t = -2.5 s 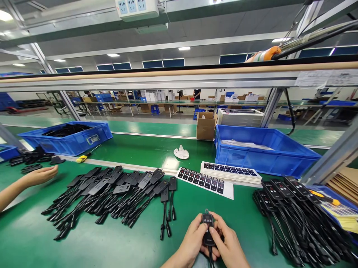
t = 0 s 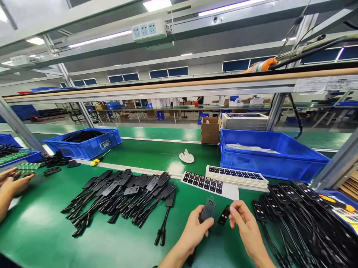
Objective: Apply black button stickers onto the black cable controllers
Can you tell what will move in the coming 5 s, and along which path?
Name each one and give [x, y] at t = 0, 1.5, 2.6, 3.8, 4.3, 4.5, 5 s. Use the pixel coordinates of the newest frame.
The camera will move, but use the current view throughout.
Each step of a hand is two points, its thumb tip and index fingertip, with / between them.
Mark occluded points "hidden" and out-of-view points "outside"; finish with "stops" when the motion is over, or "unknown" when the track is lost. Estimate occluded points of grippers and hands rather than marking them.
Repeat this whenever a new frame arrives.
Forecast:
black cable controller: hidden [222, 223] [216, 223] hidden hidden [247, 205] [247, 205]
black cable controller: [166, 192] [166, 192] [166, 192] [166, 192] [174, 189] [199, 203] [219, 222]
black button sticker: [224, 215] [223, 226] [216, 223] hidden hidden [247, 205] [247, 205]
black button sticker: [219, 188] [219, 188] [219, 188] [220, 187] [222, 207] [222, 210] [221, 222]
right hand: [230, 207]/[229, 211] [222, 214]/[225, 217] [218, 223]/[214, 206] [225, 181]/[224, 184] [231, 201]/[230, 203] [229, 204]/[228, 205] [223, 211]/[223, 213]

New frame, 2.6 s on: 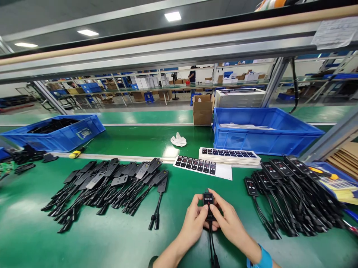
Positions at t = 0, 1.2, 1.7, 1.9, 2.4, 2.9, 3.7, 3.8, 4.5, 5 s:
black cable controller: [209, 206] hidden hidden [240, 183] stops
black cable controller: [159, 177] [159, 177] [165, 175] [192, 187] [213, 204] [214, 206] [214, 207] [215, 207] [215, 207] [207, 202]
black button sticker: [209, 205] hidden hidden [240, 183] stops
black button sticker: [213, 168] [213, 169] [214, 190] [215, 194] [214, 204] [214, 205] [215, 207] [215, 206] [215, 207] [208, 202]
left hand: [210, 202]/[209, 201] [200, 187]/[197, 174] [166, 180]/[163, 174] [198, 192]/[194, 189] [218, 220]/[216, 200] [220, 219]/[218, 202] [221, 221]/[219, 203] [221, 221]/[219, 203] [219, 222]/[218, 205] [205, 198]/[210, 195]
right hand: [212, 204]/[207, 188] [218, 163]/[217, 165] [224, 184]/[223, 184] [222, 186]/[221, 187] [216, 194]/[216, 195] [214, 194]/[215, 196] [214, 196]/[216, 196] [214, 197]/[216, 196] [215, 196]/[216, 189] [204, 218]/[205, 185]

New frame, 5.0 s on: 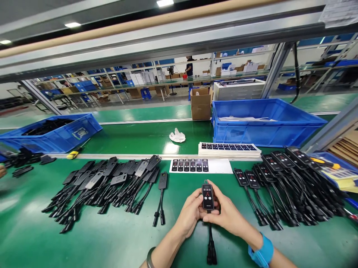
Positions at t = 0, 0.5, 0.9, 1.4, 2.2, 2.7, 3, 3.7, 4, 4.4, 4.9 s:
black cable controller: [208, 197] [207, 198] [236, 178] [242, 179] stops
black cable controller: [163, 181] [163, 181] [163, 181] [163, 181] [176, 179] [208, 199] [212, 201] [213, 202] [213, 202] [213, 203] [207, 196]
black button sticker: [208, 197] [207, 197] [236, 178] [242, 179] stops
black button sticker: [205, 165] [205, 165] [205, 165] [205, 165] [214, 183] [218, 199] [214, 201] [214, 202] [214, 202] [214, 203] [207, 196]
left hand: [206, 194]/[210, 190] [208, 195]/[209, 191] [202, 193]/[203, 181] [190, 183]/[189, 172] [175, 184]/[172, 178] [218, 213]/[214, 196] [218, 220]/[217, 198] [219, 217]/[220, 199] [220, 217]/[220, 199] [219, 217]/[219, 200] [206, 193]/[211, 191]
right hand: [205, 213]/[205, 180] [209, 200]/[206, 182] [236, 182]/[236, 171] [210, 163]/[207, 162] [224, 179]/[224, 183] [219, 187]/[219, 189] [215, 190]/[216, 193] [215, 191]/[216, 194] [215, 191]/[216, 194] [214, 191]/[216, 186] [206, 205]/[205, 182]

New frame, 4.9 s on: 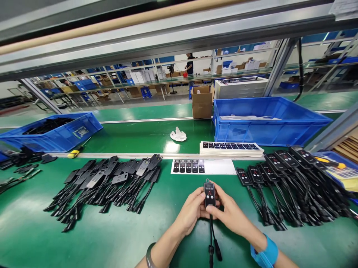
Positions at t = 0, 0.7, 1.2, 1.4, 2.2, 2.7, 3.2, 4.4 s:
black cable controller: [210, 196] [225, 179] [240, 176] stops
black cable controller: hidden [154, 162] [154, 162] [154, 162] [161, 162] [205, 192] [215, 200] [216, 202]
black button sticker: [210, 196] [225, 179] [240, 176] stops
black button sticker: [201, 166] [201, 166] [201, 166] [200, 173] [213, 188] [217, 190] [216, 201] [218, 202]
white sticker backing sheet: [203, 167] [203, 167] [203, 167] [202, 174] [200, 170] stops
left hand: [208, 192]/[214, 190] [206, 190]/[205, 178] [194, 190]/[193, 178] [196, 191]/[192, 178] [159, 169]/[157, 162] [210, 200]/[207, 194] [218, 218]/[217, 197] [222, 218]/[216, 200]
right hand: [208, 205]/[207, 181] [224, 185]/[224, 170] [213, 167]/[208, 165] [203, 165]/[202, 167] [224, 186]/[223, 187] [226, 184]/[226, 188] [217, 189]/[220, 193] [215, 191]/[220, 193]

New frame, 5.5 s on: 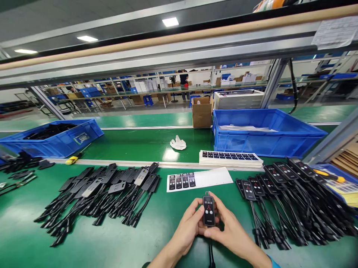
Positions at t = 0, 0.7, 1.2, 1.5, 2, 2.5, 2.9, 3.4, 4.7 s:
black cable controller: [209, 211] [219, 195] [240, 188] stops
black cable controller: [148, 182] [148, 182] [148, 182] [148, 182] [148, 182] [156, 183] [196, 199] [212, 214] [214, 215]
black button sticker: [209, 211] [219, 195] [240, 188] stops
black button sticker: [192, 179] [192, 179] [192, 179] [192, 182] [196, 178] [209, 201] [215, 203] [213, 214] [215, 215]
left hand: [207, 205]/[209, 205] [204, 204]/[205, 194] [179, 199]/[183, 188] [179, 199]/[183, 189] [177, 197]/[180, 191] [156, 188]/[151, 180] [202, 206]/[200, 198] [217, 233]/[215, 210] [219, 231]/[216, 212]
right hand: [206, 227]/[207, 192] [222, 203]/[219, 187] [207, 177]/[201, 174] [195, 174]/[192, 175] [202, 174]/[202, 177] [218, 197]/[217, 199] [223, 197]/[222, 201] [214, 201]/[216, 205] [213, 202]/[217, 206]

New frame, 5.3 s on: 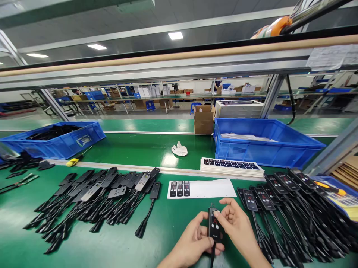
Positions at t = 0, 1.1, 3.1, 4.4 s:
black cable controller: [214, 224] [211, 206] [242, 198] [242, 198]
black cable controller: [155, 190] [155, 190] [179, 193] [215, 223]
black button sticker: [215, 224] [211, 206] [242, 198] [242, 198]
black button sticker: [187, 188] [187, 188] [213, 212] [217, 223]
left hand: [220, 242]/[214, 222] [203, 209]/[207, 204] [183, 198]/[181, 195] [221, 237]/[215, 218]
right hand: [215, 211]/[219, 204] [215, 215]/[212, 196] [225, 203]/[221, 203] [217, 211]/[217, 212]

